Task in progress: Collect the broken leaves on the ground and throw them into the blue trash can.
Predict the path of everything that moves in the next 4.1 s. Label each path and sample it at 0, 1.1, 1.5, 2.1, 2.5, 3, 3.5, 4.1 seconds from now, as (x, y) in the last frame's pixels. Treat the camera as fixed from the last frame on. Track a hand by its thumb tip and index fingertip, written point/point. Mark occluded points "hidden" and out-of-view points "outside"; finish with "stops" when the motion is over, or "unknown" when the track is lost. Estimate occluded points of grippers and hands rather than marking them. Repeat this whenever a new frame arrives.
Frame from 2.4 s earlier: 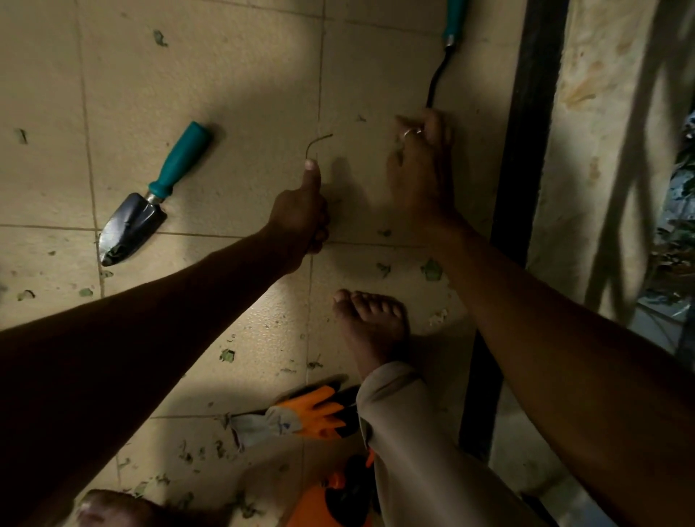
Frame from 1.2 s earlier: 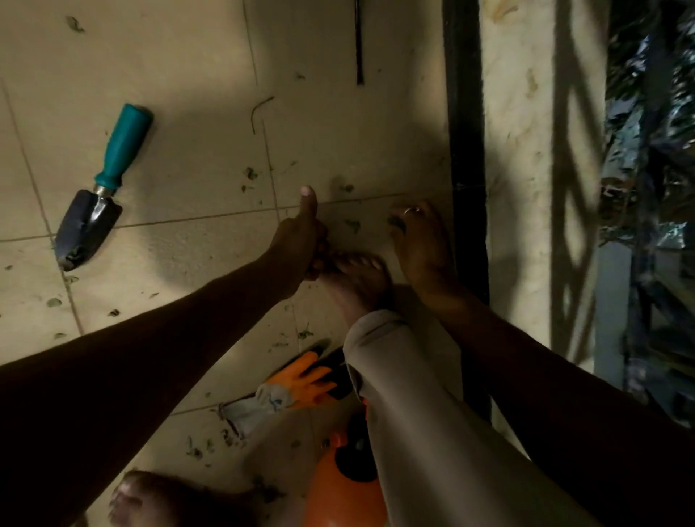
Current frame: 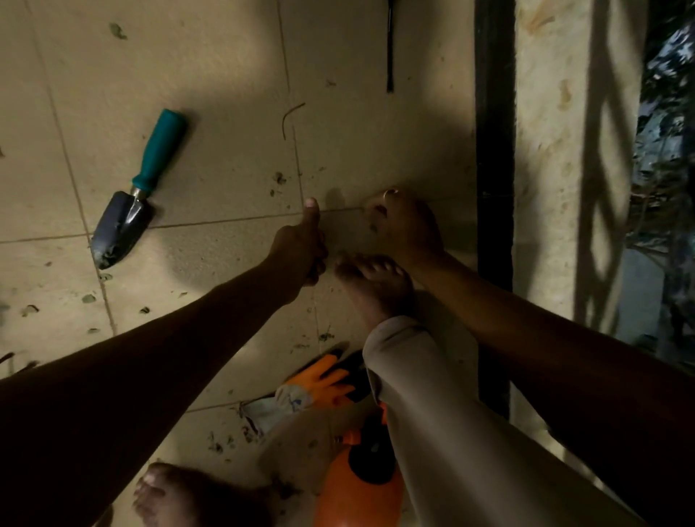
left hand: (311, 198)/(328, 241) (333, 200)/(340, 239) (334, 196)/(339, 242) (338, 209)/(352, 251) (340, 205)/(338, 244) (341, 203)/(340, 245) (355, 203)/(351, 239) (339, 197)/(343, 237)
right hand: (356, 241)/(356, 226) (347, 230)/(348, 229) (412, 218)/(429, 207) (340, 243)/(342, 239) (374, 237)/(380, 220) (371, 238)/(369, 240) (399, 234)/(394, 234) (377, 235)/(387, 219)

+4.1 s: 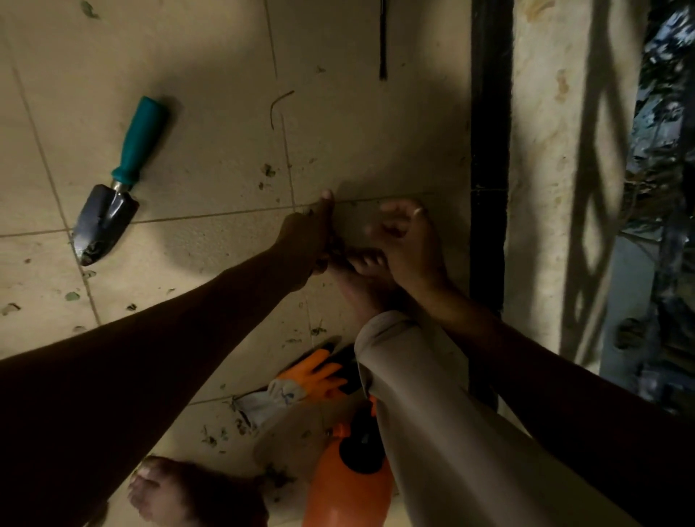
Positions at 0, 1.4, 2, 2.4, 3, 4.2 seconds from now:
left hand: (330, 191)/(335, 232) (145, 275)/(213, 305) (87, 371)/(126, 404) (79, 429)/(128, 455) (57, 429)/(111, 447) (110, 464)/(129, 476)
right hand: (370, 230)/(380, 213) (198, 310)/(192, 308) (219, 335)/(202, 316) (223, 338)/(221, 333) (198, 331)/(200, 334) (130, 426)/(128, 425)

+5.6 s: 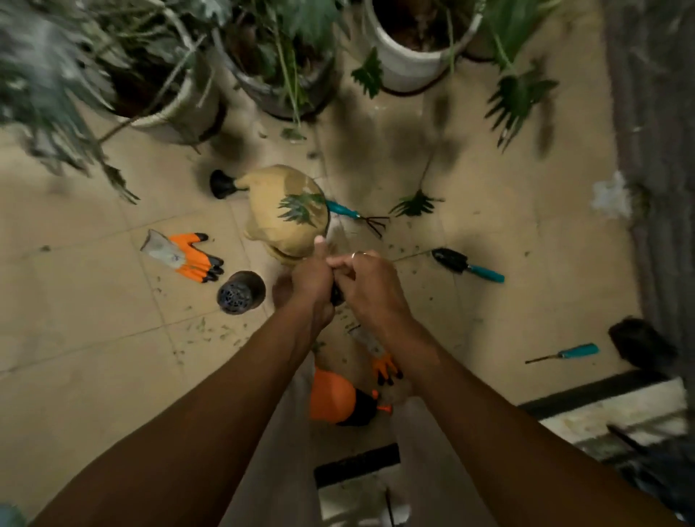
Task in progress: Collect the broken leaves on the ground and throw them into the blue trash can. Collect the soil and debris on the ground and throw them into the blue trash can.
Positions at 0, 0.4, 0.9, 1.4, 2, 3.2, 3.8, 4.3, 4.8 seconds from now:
handful of broken leaves: (336, 293) (261, 272) (179, 265) (99, 346) outside outside outside outside hidden
left hand: (319, 239)/(342, 257) (248, 207)/(272, 231) (137, 202)/(159, 232) (21, 317)/(62, 304) outside outside outside outside outside
right hand: (339, 272)/(325, 259) (248, 215)/(240, 206) (175, 220)/(162, 222) (61, 338)/(55, 333) outside outside outside outside outside

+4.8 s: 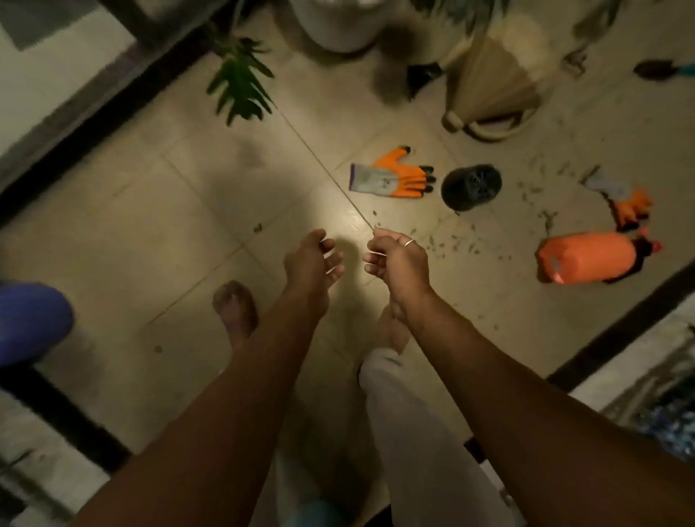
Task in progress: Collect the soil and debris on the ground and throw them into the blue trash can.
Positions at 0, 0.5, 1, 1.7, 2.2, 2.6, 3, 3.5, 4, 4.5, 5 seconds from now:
left hand: (320, 236)/(328, 234) (289, 245)/(282, 244) (279, 236)/(280, 235) (363, 245)/(356, 261) (358, 229)/(365, 248) (388, 230)/(395, 253) (371, 213)/(364, 236) (363, 204)/(364, 227) (365, 201)/(366, 220) (404, 219)/(408, 238) (414, 213)/(413, 237)
right hand: (375, 244)/(372, 232) (339, 263)/(337, 257) (350, 269)/(348, 263) (365, 215)/(367, 200) (385, 236)/(381, 231) (394, 256)/(394, 253) (403, 245)/(416, 228) (411, 241)/(406, 240) (412, 252)/(411, 250) (411, 236)/(414, 235) (434, 244)/(430, 235)

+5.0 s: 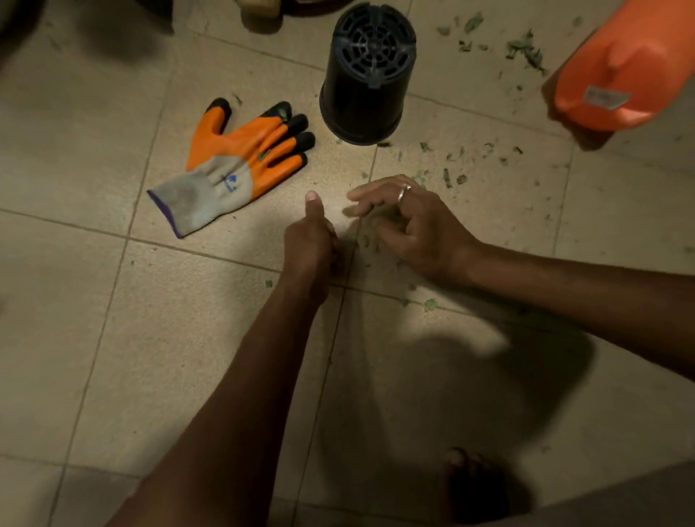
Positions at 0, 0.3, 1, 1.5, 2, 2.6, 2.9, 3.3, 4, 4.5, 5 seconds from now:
black plastic plant pot: (368, 74) (368, 74) (368, 74) (368, 74) (358, 72) (232, 90) stops
small pile of green leaf scraps: (440, 174) (440, 174) (440, 174) (440, 174) (440, 174) (440, 174) (440, 174) (440, 174) (440, 174) (440, 174) (413, 174)
left hand: (307, 194)/(337, 234) (298, 195)/(316, 233) (288, 184)/(307, 214) (277, 192)/(307, 223) (293, 191)/(336, 232) (277, 197)/(316, 232) (268, 201)/(298, 233) (267, 203)/(291, 235) (262, 201)/(288, 231) (286, 181)/(339, 198) (275, 178)/(301, 220)
right hand: (379, 217)/(361, 209) (386, 294)/(382, 253) (365, 235)/(345, 217) (364, 208)/(347, 178) (382, 143)/(399, 74) (346, 146)/(334, 107) (270, 176)/(283, 146) (280, 159)/(293, 161) (279, 176)/(276, 174) (312, 210)/(312, 197) (442, 141)/(442, 122)

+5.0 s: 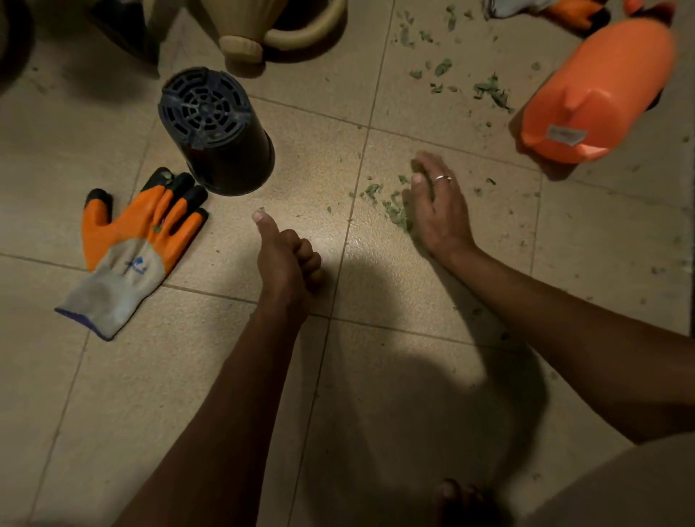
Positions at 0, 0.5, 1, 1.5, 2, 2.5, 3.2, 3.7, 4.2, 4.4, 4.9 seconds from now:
small pile of green leaf scraps: (393, 206) (368, 218) (354, 219) (336, 212) (320, 205) (314, 226) (304, 261) hidden hidden hidden hidden
left hand: (259, 213)/(285, 253) (245, 228)/(272, 261) (228, 219)/(271, 261) (208, 235)/(254, 267) (261, 221)/(286, 233) (251, 224)/(285, 238) (275, 217)/(321, 220) (274, 227)/(272, 249) (261, 229)/(267, 253) (237, 238)/(240, 259) (184, 241)/(183, 254)
right hand: (419, 176)/(419, 157) (406, 187)/(394, 168) (369, 187)/(357, 162) (308, 179)/(312, 151) (317, 202)/(303, 170) (345, 251)/(338, 257) (311, 257)/(293, 255) (341, 247)/(319, 234) (329, 258)/(297, 247) (308, 248)/(282, 235) (258, 242)/(248, 203)

